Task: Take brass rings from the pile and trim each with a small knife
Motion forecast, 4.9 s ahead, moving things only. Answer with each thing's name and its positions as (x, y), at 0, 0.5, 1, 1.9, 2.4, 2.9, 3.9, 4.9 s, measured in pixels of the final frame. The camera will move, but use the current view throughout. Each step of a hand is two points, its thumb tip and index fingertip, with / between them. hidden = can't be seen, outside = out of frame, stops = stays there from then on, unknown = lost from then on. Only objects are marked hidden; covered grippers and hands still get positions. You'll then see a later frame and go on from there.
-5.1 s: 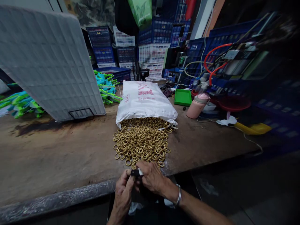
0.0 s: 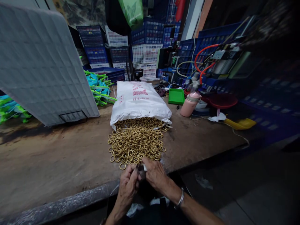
small knife with white-wrapped handle: (143, 168) (141, 159) (144, 155) (142, 145) (141, 146) (144, 153) (141, 157) (145, 144)
brass ring: (138, 171) (130, 185) (128, 183) hidden hidden hidden hidden hidden
brass ring: hidden hidden hidden hidden hidden (137, 158) (135, 164) (129, 172)
left hand: (139, 168)/(139, 175) (133, 169)/(137, 171) (131, 167)/(133, 171) (134, 165)/(133, 169) (132, 165)/(130, 170) (135, 166)/(138, 158) (133, 163)/(135, 170) (131, 166)/(134, 172)
right hand: (150, 169)/(144, 164) (144, 161)/(141, 157) (145, 157)/(143, 156) (147, 147)/(144, 147) (145, 148)/(144, 147) (141, 159)/(142, 160) (136, 159)/(136, 164) (149, 148)/(146, 146)

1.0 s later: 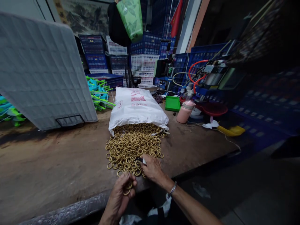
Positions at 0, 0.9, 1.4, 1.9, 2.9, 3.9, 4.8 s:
small knife with white-wrapped handle: (142, 161) (141, 151) (140, 151) (143, 159) (140, 163) (143, 150) (139, 147)
brass ring: hidden hidden hidden (136, 164) (133, 171) (128, 178) (127, 184)
left hand: (130, 173)/(132, 177) (133, 171)/(131, 176) (131, 171)/(129, 176) (134, 172)/(137, 164) (132, 169)/(134, 177) (130, 172)/(133, 178) (127, 171)/(129, 177)
right hand: (143, 163)/(142, 162) (145, 153)/(143, 153) (144, 154)/(142, 153) (139, 165)/(141, 166) (135, 165)/(134, 171) (148, 154)/(144, 152) (142, 148)/(141, 149)

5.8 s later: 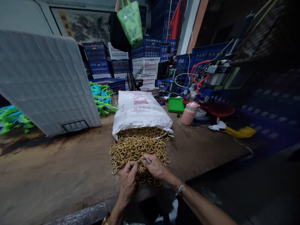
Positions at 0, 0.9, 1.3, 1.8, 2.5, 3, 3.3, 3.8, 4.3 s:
small knife with white-wrapped handle: (148, 160) (145, 161) (140, 168) (144, 159) (146, 150) (149, 153) (146, 157) (143, 164) (143, 166)
brass ring: (139, 163) (139, 168) (138, 172) (137, 177) (133, 183) hidden hidden hidden hidden
brass ring: hidden hidden hidden hidden hidden (143, 159) (138, 165) (136, 167) (134, 166)
left hand: (138, 163)/(139, 167) (137, 168)/(137, 172) (138, 168)/(137, 171) (140, 174)/(141, 181) (134, 174)/(137, 177) (136, 164)/(136, 161) (136, 165)/(137, 168) (138, 168)/(139, 175) (134, 170)/(135, 174)
right hand: (142, 160)/(146, 166) (139, 160)/(140, 168) (145, 172)/(140, 170) (149, 161)/(145, 159) (151, 152)/(147, 150) (143, 157)/(144, 161) (140, 160)/(141, 165) (137, 164)/(139, 169) (140, 168)/(139, 171)

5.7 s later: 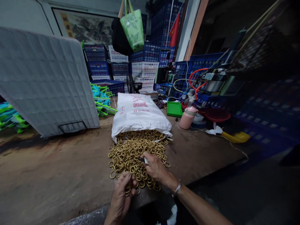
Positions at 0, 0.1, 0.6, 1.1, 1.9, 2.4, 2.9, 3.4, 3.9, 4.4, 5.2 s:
small knife with white-wrapped handle: (144, 160) (142, 166) (143, 169) (141, 171) (138, 177) (134, 178) (113, 176) (113, 171) (132, 165) (139, 170) (143, 173)
brass ring: hidden hidden (134, 170) (134, 176) (133, 181) (129, 183) (109, 212) (105, 207) hidden hidden hidden
brass ring: hidden hidden hidden hidden hidden hidden hidden hidden (125, 173) (130, 178) (136, 180)
left hand: (131, 174)/(131, 175) (131, 172)/(132, 172) (136, 176)/(137, 178) (135, 176)/(135, 182) (132, 177)/(131, 181) (129, 183)/(129, 188) (110, 197)/(115, 199) (107, 192)/(111, 197) (125, 182)/(124, 175) (131, 179)/(132, 179) (134, 180)/(134, 184)
right hand: (146, 162)/(142, 160) (144, 169)/(139, 167) (136, 168)/(138, 177) (135, 172)/(138, 177) (140, 179)/(137, 181) (141, 178)/(136, 175) (120, 175)/(116, 172) (120, 173)/(116, 167) (128, 171)/(128, 171) (131, 173)/(132, 178) (139, 173)/(138, 179)

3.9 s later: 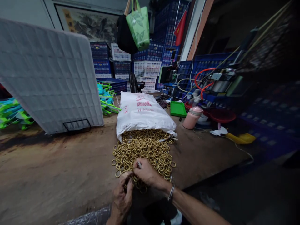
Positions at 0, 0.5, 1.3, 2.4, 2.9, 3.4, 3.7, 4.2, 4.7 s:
small knife with white-wrapped handle: (139, 164) (147, 169) (151, 172) (154, 153) (151, 151) (156, 167) (154, 199) (160, 203) (161, 198)
brass ring: (133, 173) (138, 177) (145, 179) hidden hidden hidden hidden hidden hidden
brass ring: hidden hidden hidden hidden hidden hidden (149, 195) (152, 211) (153, 209)
left hand: (133, 181)/(132, 174) (140, 178)/(140, 179) (143, 179)/(142, 184) (160, 218)/outside unknown
right hand: (135, 170)/(135, 171) (139, 173)/(139, 177) (146, 173)/(146, 179) (157, 155)/(155, 153) (156, 155)/(153, 153) (161, 170)/(154, 165) (157, 199)/(151, 195) (151, 202)/(155, 213) (156, 199)/(154, 208)

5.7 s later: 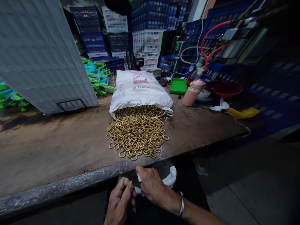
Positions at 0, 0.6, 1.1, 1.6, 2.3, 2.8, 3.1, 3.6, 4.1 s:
small knife with white-wrapped handle: (139, 178) (128, 158) (142, 136) (141, 141) (138, 141) (133, 149) (136, 140) (134, 143) (135, 145)
brass ring: hidden hidden (132, 142) (132, 143) (131, 146) (129, 150) (127, 151) hidden hidden
left hand: (134, 188)/(134, 197) (122, 173)/(125, 171) (129, 146)/(128, 144) (130, 145)/(131, 145) (129, 145)/(130, 150) (130, 148)/(130, 151) (128, 147)/(129, 153) (122, 144)/(126, 150) (125, 150)/(127, 150)
right hand: (146, 181)/(139, 174) (135, 160)/(129, 154) (134, 138)/(133, 142) (132, 141)/(133, 143) (132, 140)/(131, 145) (139, 151)/(134, 150) (141, 143)/(137, 142) (129, 146)/(128, 149) (129, 145)/(129, 148)

